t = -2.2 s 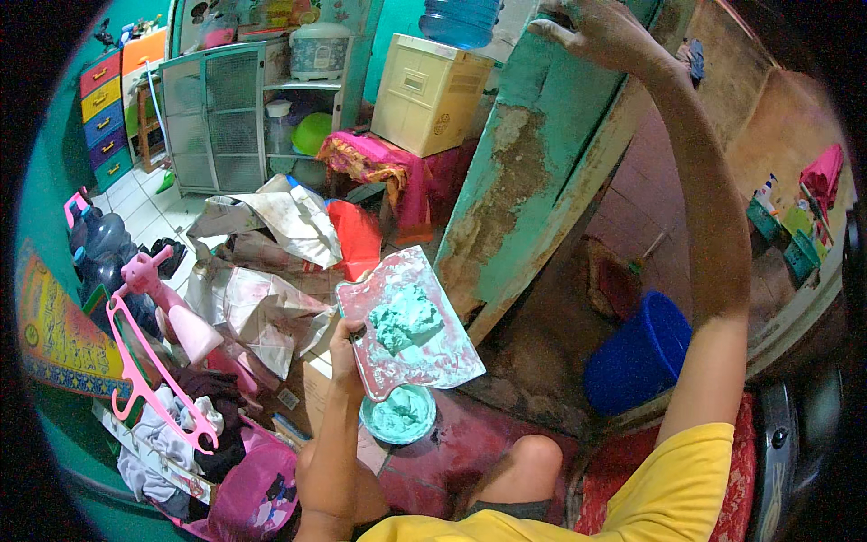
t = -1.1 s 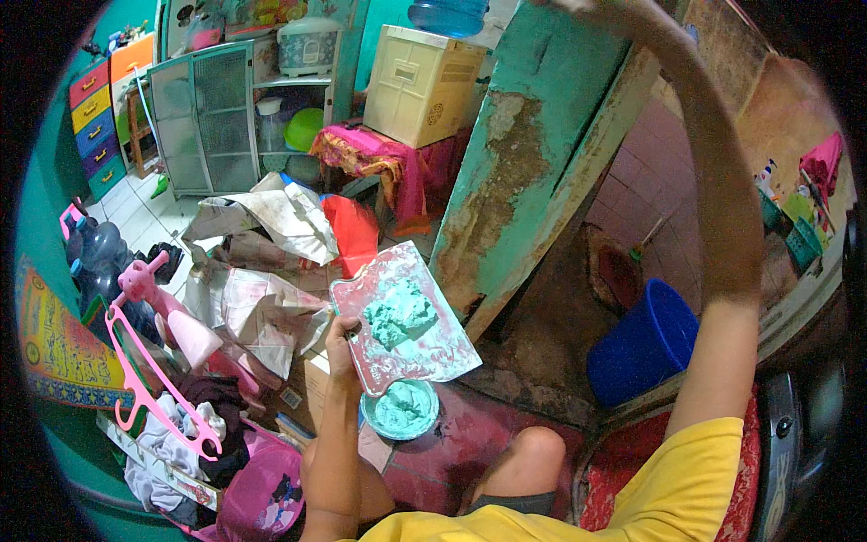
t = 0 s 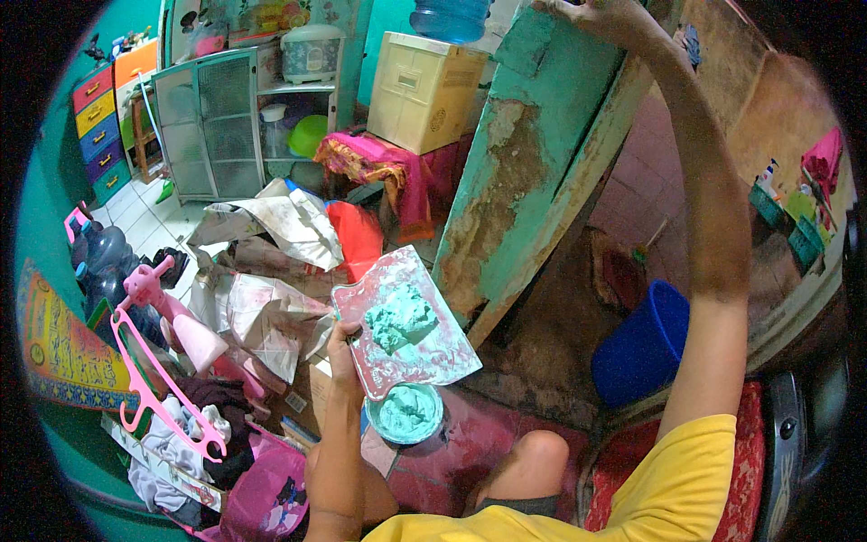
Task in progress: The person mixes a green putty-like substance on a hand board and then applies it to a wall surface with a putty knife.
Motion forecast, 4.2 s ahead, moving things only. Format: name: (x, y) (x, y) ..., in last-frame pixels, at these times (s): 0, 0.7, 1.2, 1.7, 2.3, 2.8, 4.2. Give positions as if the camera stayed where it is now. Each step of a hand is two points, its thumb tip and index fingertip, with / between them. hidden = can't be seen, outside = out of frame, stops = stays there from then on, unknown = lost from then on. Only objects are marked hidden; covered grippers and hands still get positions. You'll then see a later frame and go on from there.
pink hand board with green putty: (405, 324) (419, 323) (411, 321) (400, 326) (411, 323) (387, 327) (410, 324)
left hand: (355, 322)/(368, 309) (362, 321)/(373, 313) (359, 321)/(372, 310) (350, 324)/(365, 312) (359, 323)/(369, 313) (351, 321)/(363, 311) (347, 304)/(377, 293)
right hand: outside outside outside outside (581, 6)/(596, 10) outside outside

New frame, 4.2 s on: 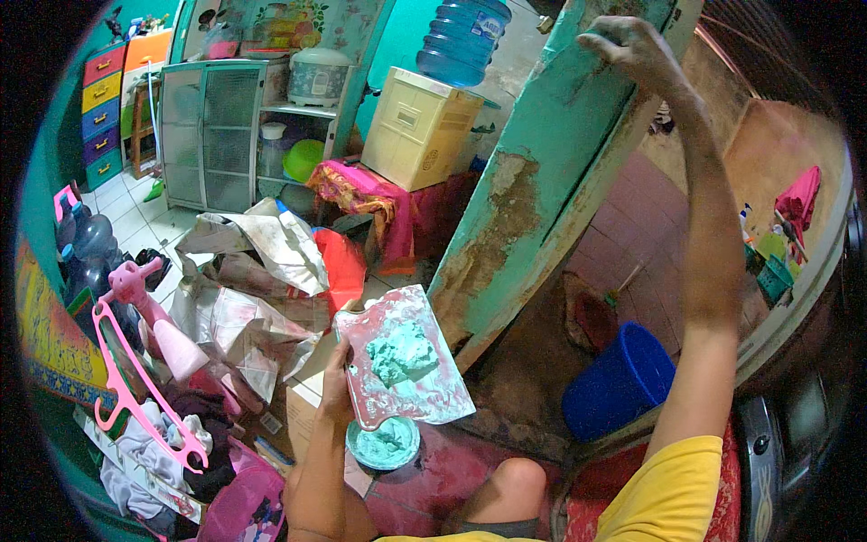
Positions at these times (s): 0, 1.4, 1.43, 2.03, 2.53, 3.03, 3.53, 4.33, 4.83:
pink hand board with green putty: (402, 359) (403, 360) (408, 361) (398, 359) (418, 369) (437, 368) (433, 372) (391, 378) (372, 392)
putty knife: (596, 49) (632, 32) (638, 37) (639, 31) (510, 304) (481, 345) (502, 366) (510, 383) (487, 390)
left hand: (345, 336)/(371, 328) (344, 334)/(369, 330) (348, 334)/(373, 330) (346, 334)/(365, 327) (356, 341)/(381, 333) (379, 340)/(400, 335) (374, 338)/(401, 329) (332, 359)/(357, 345) (325, 387)/(348, 369)
right hand: (586, 34)/(591, 33) (620, 21)/(626, 29) (617, 27)/(622, 34) (637, 22)/(641, 28) (545, 295)/(531, 295) (500, 340)/(487, 341) (523, 361)/(516, 367) (538, 394)/(520, 386) (511, 388)/(506, 394)

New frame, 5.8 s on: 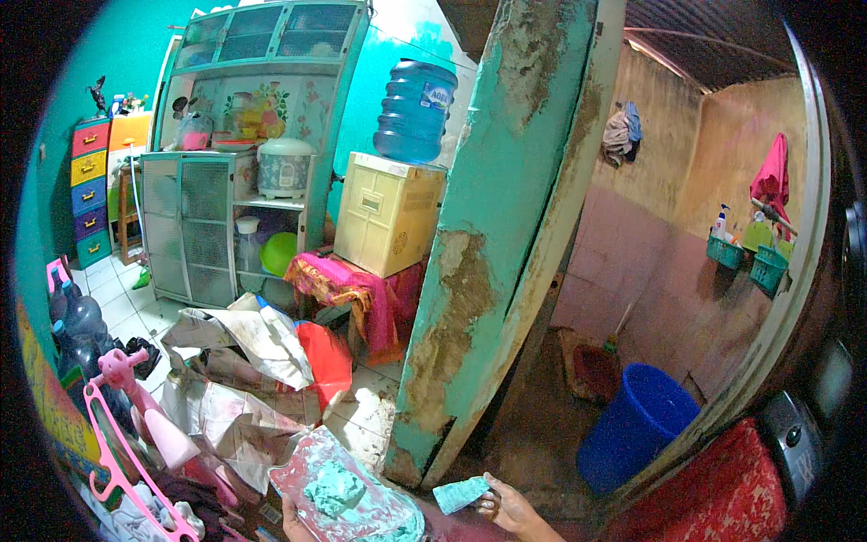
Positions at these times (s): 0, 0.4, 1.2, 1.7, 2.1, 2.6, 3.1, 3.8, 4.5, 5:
pink hand board with green putty: (339, 493) (336, 493) (358, 490) (359, 500) (360, 492) (354, 493) (361, 492) stops
putty knife: (463, 493) (462, 492) (456, 481) (428, 491) (436, 494) (521, 325) (600, 93) (585, 107) (600, 97) (587, 94)
left hand: (290, 499)/(314, 482) (288, 497)/(311, 481) (308, 476)/(328, 466) (315, 483)/(330, 473) (315, 476)/(341, 465) (309, 482)/(332, 469) stops
right hand: (489, 476)/(483, 485) (485, 479)/(474, 485) (472, 479)/(471, 472) (459, 499)/(444, 485) (453, 485)/(447, 482) (562, 312)/(541, 299) (644, 96)/(635, 124) (625, 114)/(612, 126) (639, 108)/(620, 116) (624, 97)/(612, 109)

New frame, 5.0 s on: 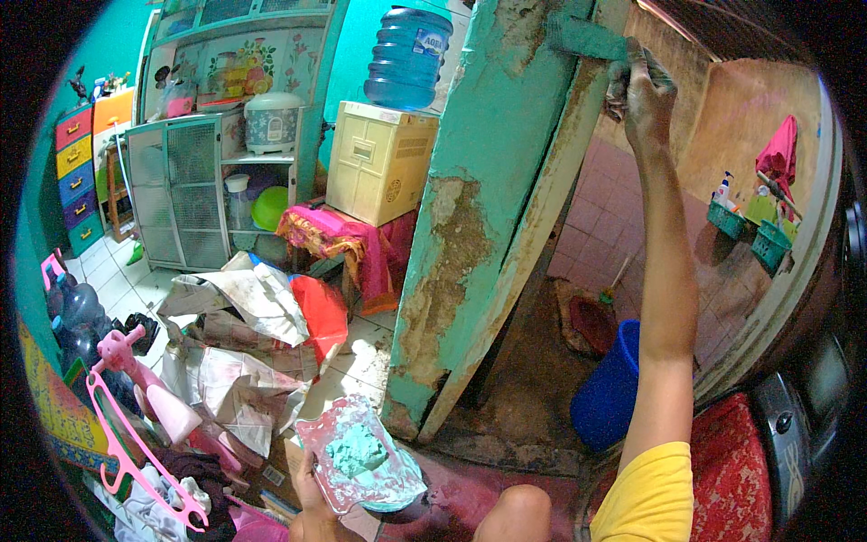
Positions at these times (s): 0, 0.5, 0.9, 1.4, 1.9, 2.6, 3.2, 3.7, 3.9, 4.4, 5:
putty knife: (592, 39) (605, 29) (587, 48) (601, 32) (569, 57) (550, 69) (547, 58) (545, 68) (536, 74) (546, 66) (546, 82)
right hand: (633, 45)/(619, 57) (644, 40)/(625, 44) (625, 50)/(614, 62) (637, 33)/(626, 42) (581, 25)/(583, 36) (530, 59)/(555, 50) (519, 49)/(541, 38) (526, 75)/(554, 60) (525, 86)/(548, 69) (537, 71)/(554, 60) (536, 85)/(559, 74)

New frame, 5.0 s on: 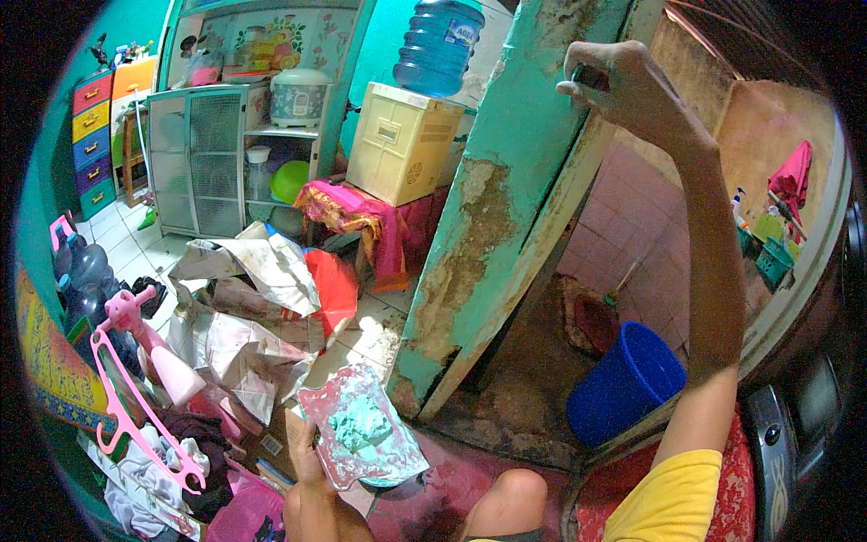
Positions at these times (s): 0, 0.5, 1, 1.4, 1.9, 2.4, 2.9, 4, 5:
putty knife: (581, 81) (571, 69) (583, 62) (601, 86) (599, 64) (610, 29) (621, 36) (614, 33) (609, 45)
right hand: (572, 83)/(594, 75) (559, 81)/(584, 68) (564, 67)/(586, 57) (589, 86)/(603, 77) (588, 64)/(606, 59) (592, 33)/(610, 29) (608, 38)/(624, 30) (600, 35)/(616, 25) (597, 49)/(610, 40)

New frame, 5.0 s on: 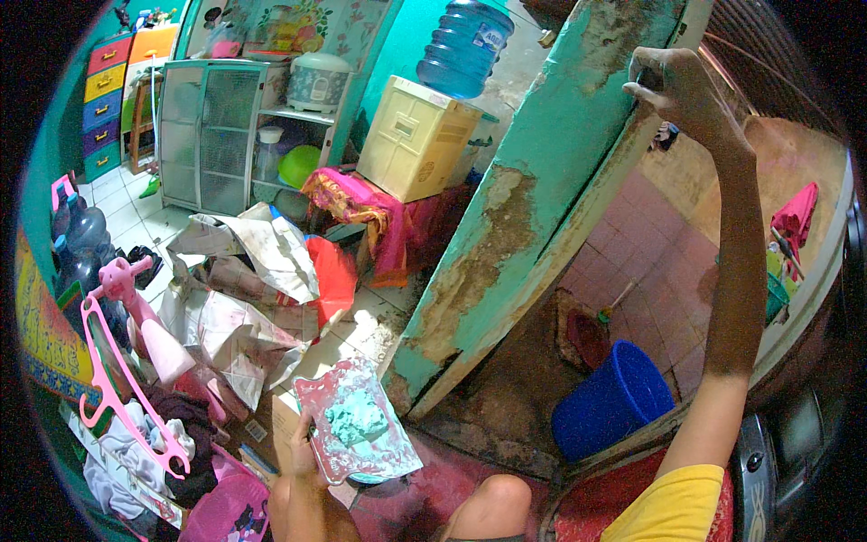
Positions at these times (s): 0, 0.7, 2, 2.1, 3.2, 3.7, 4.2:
pink hand board with green putty: (355, 423) (352, 422) (352, 421) (345, 421) (351, 422) (359, 423) (381, 453)
putty knife: (642, 77) (634, 74) (641, 62) (651, 61) (632, 73) (449, 352) (447, 391)
left hand: (302, 408)/(330, 395) (302, 407)/(325, 392) (307, 406)/(334, 393) (306, 405)/(334, 393) (293, 407)/(319, 392) (305, 408)/(331, 397) (329, 414)/(353, 407)
right hand: (631, 79)/(644, 73) (624, 71)/(638, 65) (645, 57)/(658, 52) (655, 48)/(668, 47) (623, 59)/(626, 54) (481, 340)/(468, 322) (461, 367)/(450, 365)

